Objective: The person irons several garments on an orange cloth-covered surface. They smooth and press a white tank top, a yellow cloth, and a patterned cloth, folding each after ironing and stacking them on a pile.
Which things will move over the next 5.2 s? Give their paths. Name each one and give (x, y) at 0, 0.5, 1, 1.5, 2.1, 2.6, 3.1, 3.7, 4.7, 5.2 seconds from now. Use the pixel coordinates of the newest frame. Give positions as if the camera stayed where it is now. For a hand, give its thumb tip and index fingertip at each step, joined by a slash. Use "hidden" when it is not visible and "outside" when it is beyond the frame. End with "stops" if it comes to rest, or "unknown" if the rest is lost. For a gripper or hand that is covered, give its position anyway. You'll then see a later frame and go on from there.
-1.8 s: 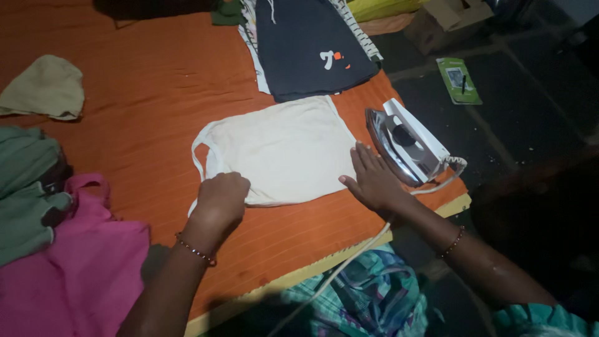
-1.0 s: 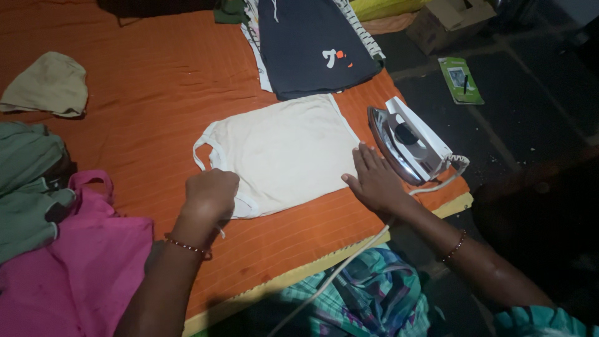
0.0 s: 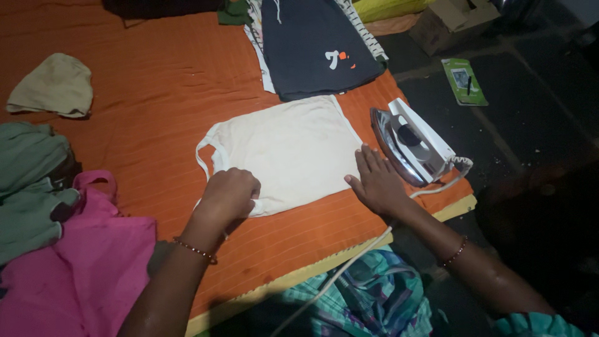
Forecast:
white and chrome iron: (413, 143) (413, 143) (409, 145) (339, 147) (287, 172) (292, 191) (285, 191) (285, 181) (273, 184) (287, 171)
left hand: (245, 199)/(250, 199) (271, 183)/(266, 160) (236, 195)/(222, 159) (227, 197)/(209, 190) (210, 202)/(210, 197) (206, 209)/(206, 203) (203, 208)/(205, 202) (219, 150)/(209, 160) (203, 144)/(193, 144) (199, 143)/(192, 143)
right hand: (350, 176)/(361, 151) (348, 174)/(360, 148) (393, 115)/(413, 117) (320, 123)/(330, 124) (250, 156)/(275, 151) (261, 194)/(282, 183) (256, 193)/(279, 183) (253, 171)/(279, 168) (234, 165)/(267, 164) (252, 141)/(280, 151)

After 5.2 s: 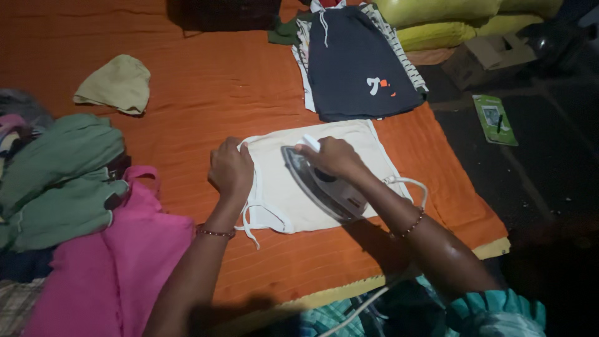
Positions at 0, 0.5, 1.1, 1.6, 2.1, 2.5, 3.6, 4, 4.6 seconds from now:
white and chrome iron: (324, 181) (296, 173) (290, 172) (330, 162) (362, 170) (355, 149) (396, 150) (420, 166) (412, 147)
left hand: (245, 146)/(239, 145) (245, 146)/(237, 146) (244, 144)/(237, 143) (241, 145)/(234, 146) (278, 151)/(269, 134) (316, 186)/(311, 156) (317, 185)/(307, 154) stops
right hand: (295, 149)/(318, 161) (267, 139)/(294, 148) (261, 143)/(289, 152) (307, 126)/(328, 141) (338, 134)/(358, 149) (330, 116)/(351, 133) (373, 114)/(389, 135) (397, 131)/(410, 151) (392, 113)/(405, 140)

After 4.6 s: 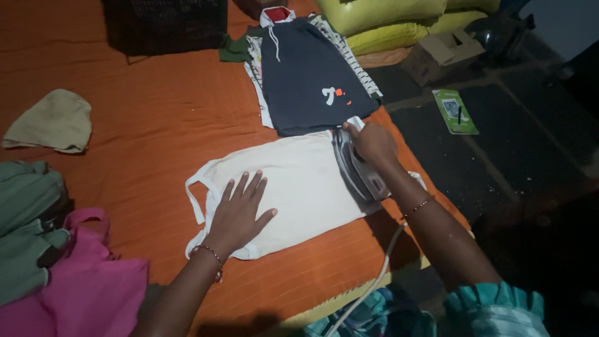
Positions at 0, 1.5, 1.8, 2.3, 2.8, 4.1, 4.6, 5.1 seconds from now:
white tank top: (285, 193) (306, 198) (342, 227) (295, 205) (294, 201) (300, 199) (296, 201) (295, 199)
white and chrome iron: (361, 163) (402, 177) stops
left hand: (275, 211)/(262, 179) (262, 243)/(265, 232) (256, 229)/(262, 211) (230, 185)/(225, 177) (226, 185)/(205, 174) (243, 215)/(245, 196) (225, 216)/(226, 207) (228, 204)/(229, 200)
right hand: (345, 125)/(362, 151) (424, 187)/(414, 177) (449, 165)/(441, 155) (345, 133)/(343, 127) (315, 193)/(327, 164) (256, 255)/(258, 246) (247, 252)/(250, 246) (258, 245)/(254, 235)

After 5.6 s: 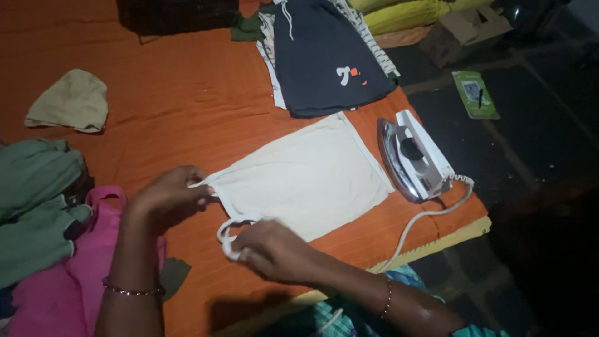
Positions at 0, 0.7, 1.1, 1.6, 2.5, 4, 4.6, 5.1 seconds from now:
white and chrome iron: (414, 157) (414, 157) (412, 155) (408, 151) (295, 185) (284, 221) (324, 179) (354, 184)
left hand: (213, 191)/(210, 195) (294, 215)/(284, 177) (284, 216)/(264, 170) (292, 242)/(291, 239) (278, 240)/(243, 175) (267, 247)/(234, 173) (267, 244)/(234, 171) (307, 212)/(283, 165)
right hand: (240, 259)/(235, 253) (326, 219)/(339, 182) (400, 139)/(424, 115) (399, 118)/(414, 124) (282, 151)/(298, 146) (260, 209)/(273, 190) (311, 145)/(328, 139) (339, 152)/(358, 152)

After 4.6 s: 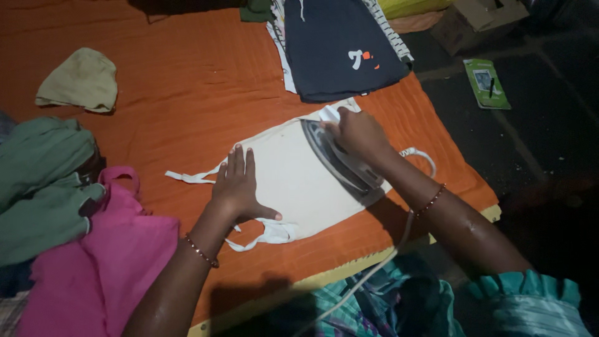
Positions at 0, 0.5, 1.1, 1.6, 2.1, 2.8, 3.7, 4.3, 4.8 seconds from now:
white and chrome iron: (344, 155) (372, 165) (373, 148) (408, 157) (388, 130) (404, 147) (402, 166) (373, 179) (357, 192)
left hand: (277, 223)/(246, 149) (319, 193)/(295, 144) (332, 183)/(316, 144) (331, 181)/(315, 142) (331, 181)/(314, 142) (330, 181)/(313, 142) (301, 234)/(284, 163) (291, 250)/(283, 169) (283, 223)/(297, 190)
right hand: (325, 125)/(342, 120) (353, 134)/(372, 135) (354, 115)/(372, 112) (391, 128)/(409, 131) (371, 97)/(391, 101) (388, 116)/(405, 121) (380, 145)/(391, 137) (355, 186)/(358, 158) (358, 191)/(349, 177)

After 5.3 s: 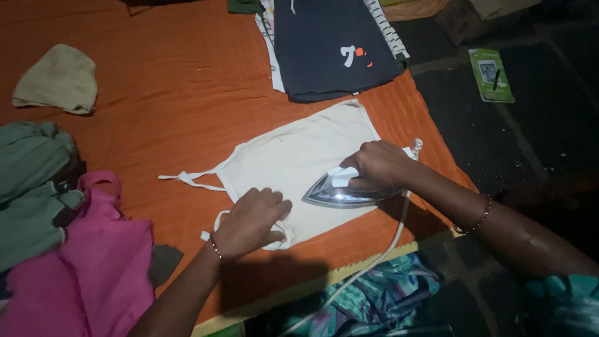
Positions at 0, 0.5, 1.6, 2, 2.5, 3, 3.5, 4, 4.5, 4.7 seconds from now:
white tank top: (301, 172) (301, 172) (301, 172) (301, 172) (301, 172) (301, 172) (320, 168) (347, 109) (352, 48) (358, 29)
white and chrome iron: (354, 187) (332, 200) (366, 182) (409, 162) (418, 159) (413, 154) stops
left hand: (282, 239)/(283, 218) (284, 245)/(280, 242) (305, 219)/(298, 177) (299, 218)/(292, 175) (324, 257)/(321, 215) (291, 249)/(296, 241) (281, 235)/(292, 223) (285, 160)/(305, 139) outside outside
right hand: (349, 186)/(348, 170) (328, 197)/(322, 185) (353, 185)/(360, 165) (394, 151)/(412, 142) (418, 132)/(440, 122) (321, 138)/(324, 119) (256, 162)/(258, 151) outside outside outside

